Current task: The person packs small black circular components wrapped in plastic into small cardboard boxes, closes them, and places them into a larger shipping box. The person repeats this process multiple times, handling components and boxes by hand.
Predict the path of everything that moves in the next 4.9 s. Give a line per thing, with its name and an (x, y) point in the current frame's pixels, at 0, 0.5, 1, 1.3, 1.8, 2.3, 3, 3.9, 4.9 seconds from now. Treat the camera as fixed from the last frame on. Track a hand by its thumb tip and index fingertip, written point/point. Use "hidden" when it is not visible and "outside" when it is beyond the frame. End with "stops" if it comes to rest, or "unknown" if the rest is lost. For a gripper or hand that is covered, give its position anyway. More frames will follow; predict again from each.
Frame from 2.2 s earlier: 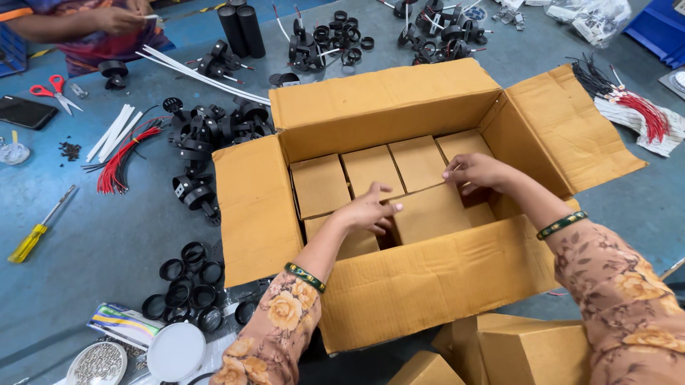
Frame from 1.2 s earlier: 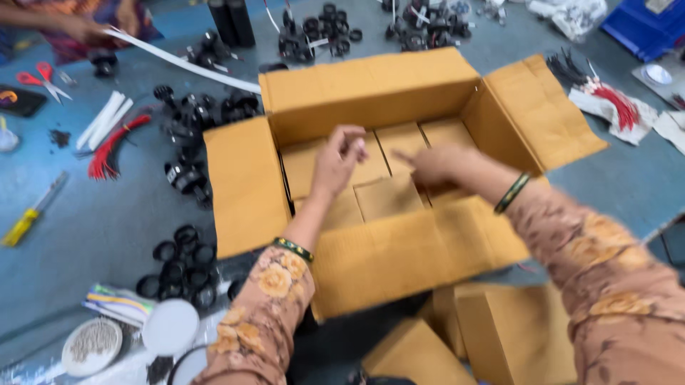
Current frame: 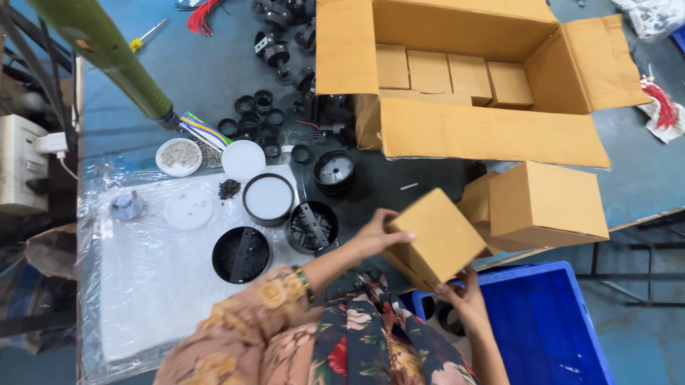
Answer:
small cardboard box with tuck lid: (433, 240) (361, 222) (363, 222) (360, 224) (362, 224) (368, 236) (360, 251) (365, 245) (361, 241)
left hand: (409, 236)/(392, 214) (339, 232)/(323, 216) (346, 238)/(331, 214) (342, 243)/(330, 215) (340, 241)/(329, 215) (340, 242)/(335, 214) (321, 259)/(326, 227) (334, 250)/(326, 213) (304, 198)/(317, 197)
right hand: (439, 284)/(459, 261) (412, 240)/(426, 207) (375, 276)/(381, 210) (369, 254)/(385, 201) (361, 254)/(377, 195) (398, 221)/(395, 198) (448, 200)/(451, 198) (415, 240)/(410, 249) (418, 228)/(407, 241)

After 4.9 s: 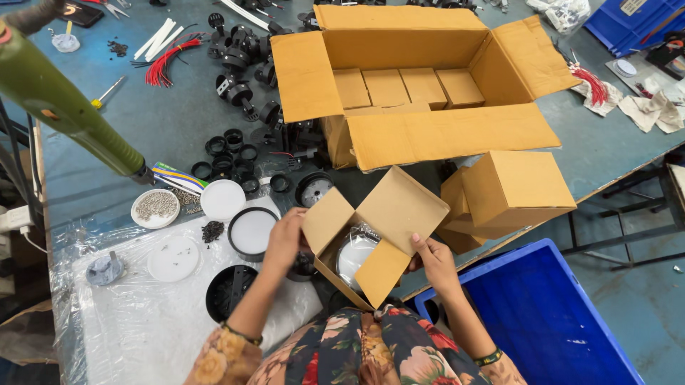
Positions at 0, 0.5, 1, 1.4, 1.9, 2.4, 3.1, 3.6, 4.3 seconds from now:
small cardboard box with tuck lid: (362, 257) (364, 257) (373, 243) (376, 248) (391, 250) (396, 251) (390, 246) stops
black round component wrapped in plastic: (359, 259) (360, 259) (371, 242) (373, 249) (384, 250) (393, 252) (388, 248) (380, 245) (382, 247)
left hand: (304, 219)/(316, 217) (324, 248)/(304, 216) (345, 251)/(331, 223) (340, 254)/(340, 232) (365, 267)/(362, 244) (365, 262)/(357, 242) (362, 258)/(351, 244) (359, 255)/(349, 244) (361, 256)/(352, 238)
right hand: (416, 236)/(407, 251) (415, 237)/(419, 235) (414, 241)/(420, 230) (396, 266)/(398, 247) (396, 296)/(380, 262) (420, 302)/(439, 295) (419, 273)/(424, 262) (376, 239)/(375, 221) (371, 224)/(373, 221)

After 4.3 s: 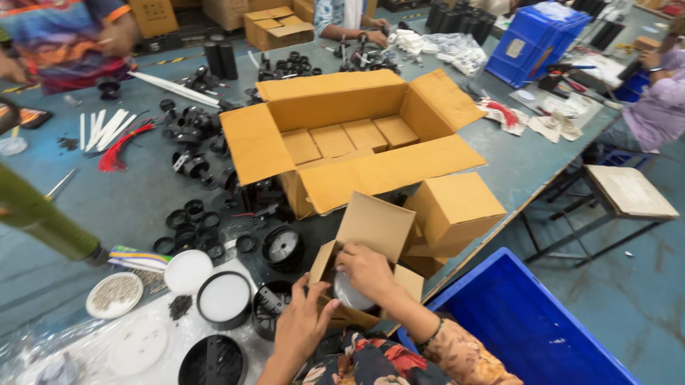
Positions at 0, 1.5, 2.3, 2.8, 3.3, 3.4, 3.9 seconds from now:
small cardboard box with tuck lid: (361, 281) (347, 270) stops
black round component wrapped in plastic: (354, 287) (356, 285) (328, 324) (335, 347) (347, 328) (343, 332) (330, 331)
left hand: (335, 300)/(324, 284) (353, 314)/(335, 296) (321, 340)/(313, 340) (297, 339)/(294, 333) (287, 343)/(275, 325) (297, 328)/(280, 317) (260, 329)/(270, 329)
right hand: (340, 267)/(341, 263) (388, 256)/(374, 250) (361, 286)/(349, 288) (331, 321)/(306, 297) (372, 354)/(351, 287) (365, 357)/(349, 293) (355, 346)/(340, 292)

